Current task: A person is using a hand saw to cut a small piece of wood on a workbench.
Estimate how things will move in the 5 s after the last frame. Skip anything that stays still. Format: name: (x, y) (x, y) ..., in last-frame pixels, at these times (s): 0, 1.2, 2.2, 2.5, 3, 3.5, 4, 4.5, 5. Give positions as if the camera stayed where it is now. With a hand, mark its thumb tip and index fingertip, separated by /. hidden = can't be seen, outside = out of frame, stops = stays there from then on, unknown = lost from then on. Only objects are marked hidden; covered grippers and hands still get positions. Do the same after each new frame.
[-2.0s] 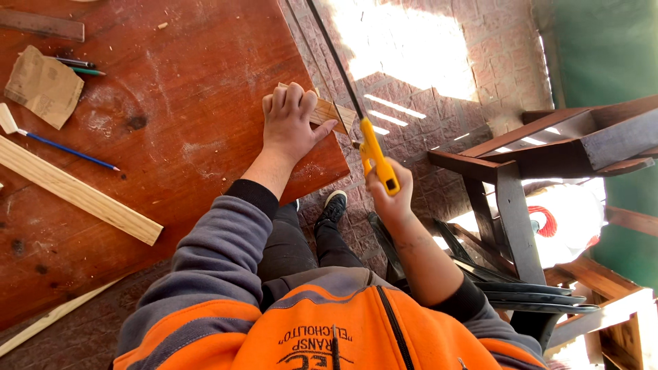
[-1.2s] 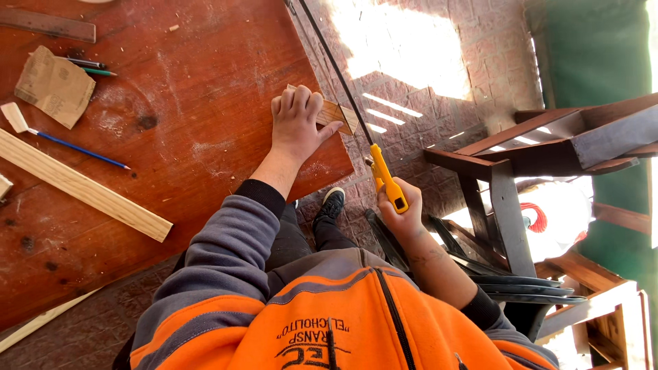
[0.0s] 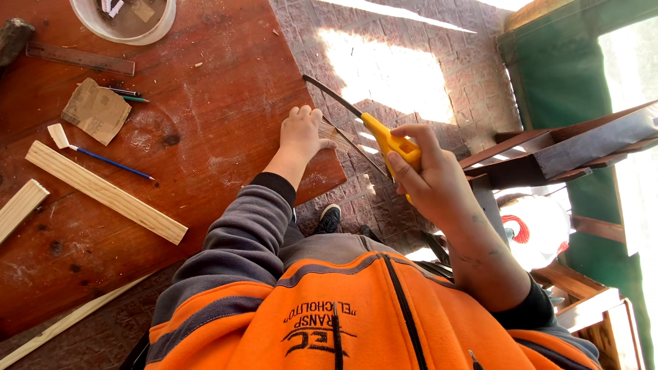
hacksaw with yellow handle: (365, 118) (337, 80) (368, 139) (336, 100) (331, 86) (334, 98) (344, 114) (351, 139) (364, 146)
left hand: (333, 148)/(315, 124) (330, 145)/(316, 120) (333, 141)/(313, 115) (330, 144)/(314, 118) (321, 131)/(316, 122) (313, 129)/(307, 129) (330, 142)/(308, 126) (331, 145)/(308, 124) (335, 140)/(309, 125)
right hand: (393, 155)/(395, 138) (348, 118)/(359, 101) (393, 189)/(392, 170) (349, 138)/(350, 125) (339, 133)/(349, 108) (345, 150)/(348, 145) (346, 168)/(348, 166) (352, 188)/(355, 191) (368, 192)/(371, 198)

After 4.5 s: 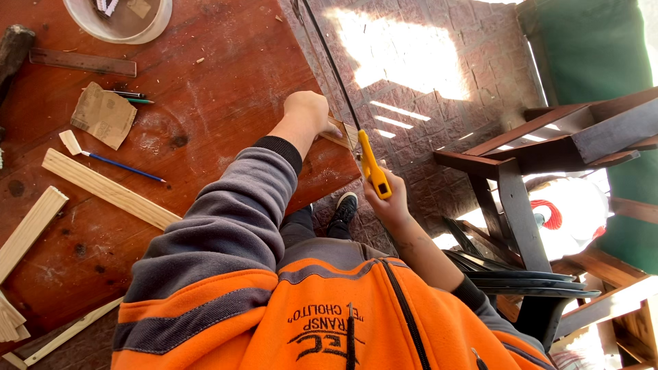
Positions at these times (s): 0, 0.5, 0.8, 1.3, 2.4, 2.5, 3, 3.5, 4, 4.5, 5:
hacksaw with yellow handle: (362, 133) (376, 140) (380, 145) (364, 137) (359, 120) (349, 109) (362, 102) (370, 104) (334, 83) (340, 84) (381, 123)
left hand: (341, 139)/(316, 117) (345, 134)/(317, 118) (348, 134)/(315, 130) (346, 134)/(316, 135) (344, 134)/(314, 130) (344, 137)/(314, 131) (342, 138)/(319, 118) (344, 136)/(320, 119) (331, 130)/(321, 122) (338, 130)/(321, 119) (346, 135)/(318, 120)
right hand: (364, 185)/(368, 189) (382, 189)/(384, 196) (381, 191)/(384, 198) (374, 182)/(378, 188) (370, 170)/(373, 176) (360, 160)/(363, 166) (377, 162)/(395, 131) (406, 148)/(406, 126) (348, 112)/(354, 96) (358, 130)/(363, 111) (417, 181)/(419, 153)

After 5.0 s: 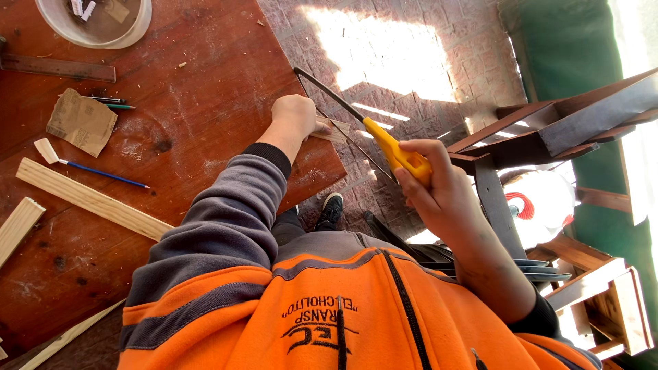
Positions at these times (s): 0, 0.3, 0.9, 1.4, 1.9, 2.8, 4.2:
hacksaw with yellow handle: (367, 121) (363, 120) (313, 80) (336, 80) (346, 78) (343, 72) (400, 105)
left hand: (331, 135)/(303, 122) (331, 135)/(303, 123) (312, 119)/(304, 123) (322, 136)/(308, 114) (318, 144)/(315, 112) (326, 124)/(328, 127) (315, 143)/(323, 108)
right hand: (402, 174)/(403, 148) (395, 170)/(397, 147) (327, 125)/(332, 105) (349, 131)/(361, 110) (358, 121)/(367, 103) (343, 107)/(357, 91) (395, 142)/(410, 129)

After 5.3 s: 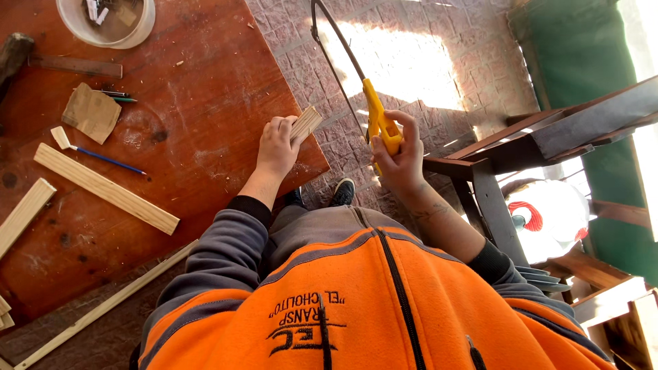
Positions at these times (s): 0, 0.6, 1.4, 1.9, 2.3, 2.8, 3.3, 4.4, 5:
hacksaw with yellow handle: (367, 82) (370, 98) (341, 107) (333, 108) (324, 111) (333, 124) (348, 158) (341, 158) (333, 140)
short piece of light wood: (301, 126) (307, 143) (318, 129) (318, 128) (310, 127) (313, 126) (313, 130) (309, 132) (309, 135)
left hand: (301, 140)/(295, 119) (309, 149)/(303, 142) (321, 154)/(318, 134) (321, 153)/(318, 128) (316, 149)/(310, 120) (318, 149)/(313, 118) (316, 152)/(312, 119) (317, 156)/(308, 125) (315, 155)/(309, 125)
right hand: (376, 139)/(388, 114) (371, 151)/(386, 128) (344, 153)/(356, 132) (339, 159)/(348, 136) (333, 165)/(339, 142) (340, 184)/(350, 162) (349, 214)/(361, 191) (343, 203)/(352, 184) (337, 176)/(345, 166)

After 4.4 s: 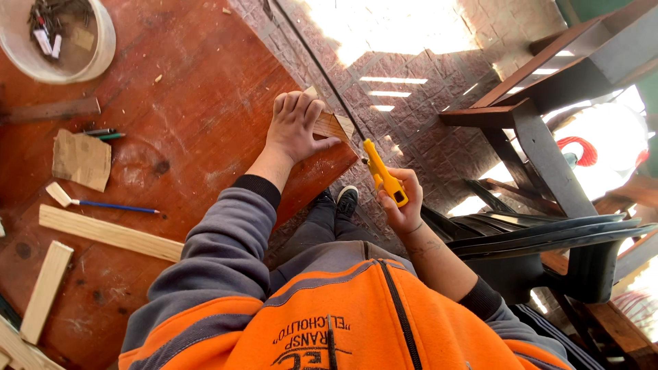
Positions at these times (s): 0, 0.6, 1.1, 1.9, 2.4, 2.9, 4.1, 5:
hacksaw with yellow handle: (367, 143) (354, 123) (364, 135) (358, 119) (363, 130) (362, 126) (341, 106) (334, 96)
right hand: (382, 195)/(387, 170) (367, 165)/(375, 151) (374, 177)/(384, 160) (376, 161)/(379, 145) (379, 172)/(383, 160) (378, 169)/(381, 157) (362, 159)/(362, 138) (358, 151)/(358, 130)

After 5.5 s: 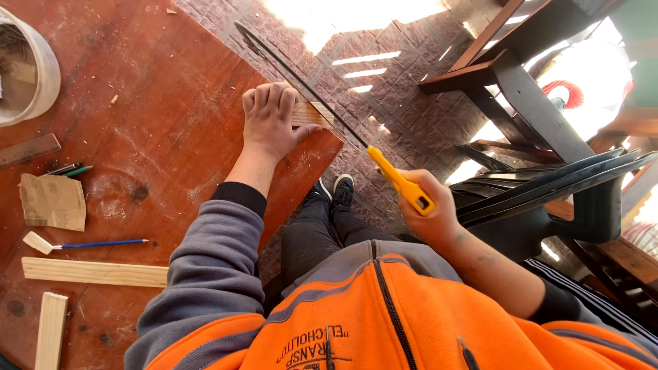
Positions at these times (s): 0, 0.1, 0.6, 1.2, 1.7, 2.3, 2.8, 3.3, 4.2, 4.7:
hacksaw with yellow handle: (370, 149) (374, 154) (297, 75) (370, 149) (319, 100) (343, 120) (345, 128) (334, 112) (325, 105) (328, 107)
right hand: (400, 194)/(395, 173) (400, 202)/(400, 179) (334, 131)/(326, 110) (392, 191)/(392, 174) (351, 149)/(345, 132) (367, 165)/(367, 155) (368, 172)/(369, 160) (359, 158)/(358, 144) (352, 149)/(348, 131) (353, 150)/(351, 131)

